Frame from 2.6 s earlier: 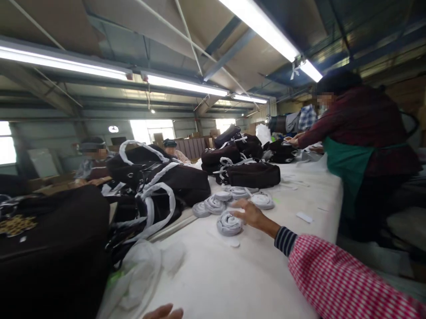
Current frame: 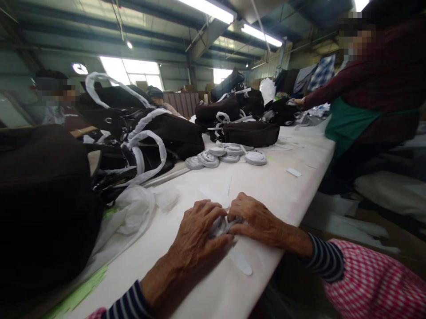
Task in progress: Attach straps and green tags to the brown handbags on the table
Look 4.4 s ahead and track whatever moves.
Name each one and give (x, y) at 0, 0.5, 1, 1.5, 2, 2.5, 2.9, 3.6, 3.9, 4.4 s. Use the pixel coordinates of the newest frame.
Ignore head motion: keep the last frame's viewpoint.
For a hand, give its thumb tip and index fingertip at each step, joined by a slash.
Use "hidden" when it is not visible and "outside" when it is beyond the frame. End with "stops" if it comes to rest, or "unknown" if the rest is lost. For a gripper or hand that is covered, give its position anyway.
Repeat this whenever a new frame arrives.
coiled white-wrapped strap with metal clasp: (219, 227) (218, 223) (215, 222) (207, 228) (205, 232) (207, 231) (205, 233) (203, 237) (209, 233) (207, 236)
left hand: (233, 238)/(232, 219) (226, 237)/(230, 235) (224, 239)/(228, 238) (193, 188)/(200, 183) (202, 224)/(204, 209) (203, 216)/(203, 210) (202, 218)/(203, 210) (167, 242)/(174, 234) (202, 239)/(200, 234) (204, 246)/(203, 233)
right hand: (228, 229)/(230, 225) (233, 224)/(239, 230) (243, 222)/(247, 229) (239, 229)/(235, 223) (215, 258)/(205, 207) (215, 261)/(205, 210) (215, 256)/(202, 216) (223, 205)/(217, 200) (213, 214)/(213, 215) (216, 230)/(215, 230)

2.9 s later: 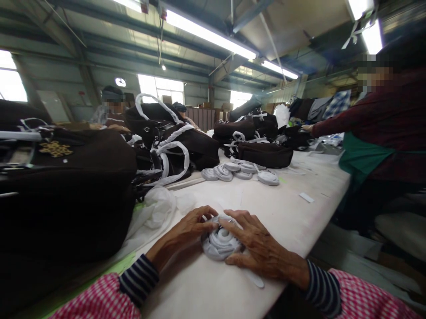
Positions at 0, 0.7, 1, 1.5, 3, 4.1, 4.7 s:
left hand: (220, 225)/(219, 218) (193, 238)/(197, 233) (220, 243)/(218, 238) (222, 249)/(220, 238) (222, 236)/(216, 249) (216, 235)/(213, 240) (213, 235)/(210, 236)
right hand: (228, 263)/(219, 223) (240, 216)/(234, 211) (230, 222)/(229, 224) (233, 237)/(231, 238) (233, 235)/(224, 233) stops

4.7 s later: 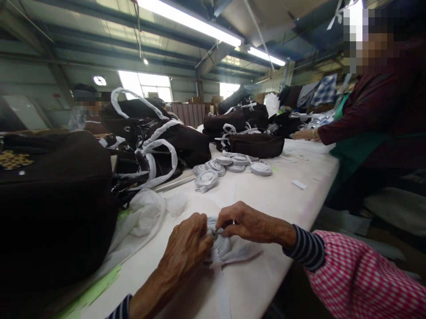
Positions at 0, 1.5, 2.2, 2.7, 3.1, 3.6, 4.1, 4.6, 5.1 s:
coiled white-wrapped strap with metal clasp: (216, 241) (211, 249) (208, 248) (211, 248) (210, 245) (210, 249) (210, 250) (212, 249) (221, 250)
left hand: (205, 236)/(202, 238) (200, 236)/(201, 236) (200, 244)/(203, 249) (202, 242)/(204, 244) (200, 243)/(201, 238) (201, 245)/(201, 237) (202, 246)/(202, 242) (199, 244)/(201, 238) (202, 243)/(206, 240)
right hand: (223, 235)/(217, 234) (203, 245)/(207, 242) (204, 249)/(211, 242) (206, 243)/(208, 242) (201, 244)/(201, 226) (206, 246)/(206, 230) (208, 244)/(208, 230) (206, 247)/(208, 227) (210, 247)/(211, 229)

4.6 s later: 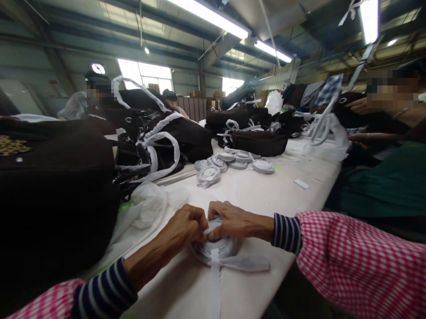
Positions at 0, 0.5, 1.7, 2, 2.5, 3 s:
coiled white-wrapped strap with metal clasp: (215, 244) (224, 245) (214, 249) (215, 250) (217, 242) (221, 242)
left hand: (202, 239)/(203, 233) (204, 238)/(209, 235) (207, 227)/(208, 232) (206, 229)/(208, 234) (204, 229)/(205, 237) (210, 232)/(216, 236)
right hand: (209, 242)/(210, 222) (212, 242)/(214, 224) (217, 239)/(215, 238) (219, 239)/(216, 240) (221, 224)/(222, 229) (230, 226)/(225, 232)

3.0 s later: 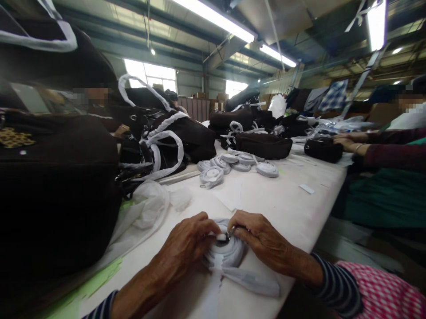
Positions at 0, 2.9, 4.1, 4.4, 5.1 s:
left hand: (213, 235)/(219, 239) (219, 274)/(226, 270) (213, 265)/(228, 264) (217, 269)/(227, 264) (217, 269)/(226, 264)
right hand: (234, 229)/(230, 236) (235, 245)/(234, 255) (226, 251)/(222, 248) (226, 250)/(223, 254) (237, 250)/(230, 254)

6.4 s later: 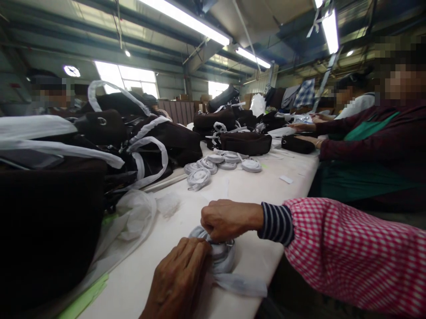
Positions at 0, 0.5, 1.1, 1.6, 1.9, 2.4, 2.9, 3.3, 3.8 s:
coiled white-wrapped strap with metal clasp: (214, 251) (216, 251) (213, 251) (212, 256) (211, 260) (206, 259) stops
left hand: (200, 261)/(210, 263) (201, 244)/(200, 253) (204, 258)/(206, 263) (198, 261)/(209, 254) (203, 238)/(203, 234) (190, 253)/(193, 245) (198, 245)/(199, 241) (196, 243)/(194, 237) (199, 243)/(195, 237)
right hand: (216, 234)/(216, 236) (219, 232)/(220, 239) (225, 241)/(224, 246) (216, 242)/(221, 249) (215, 239)/(220, 244) (209, 240)/(203, 247) (209, 239)/(198, 245) (199, 242)/(198, 240) (212, 239)/(204, 247)

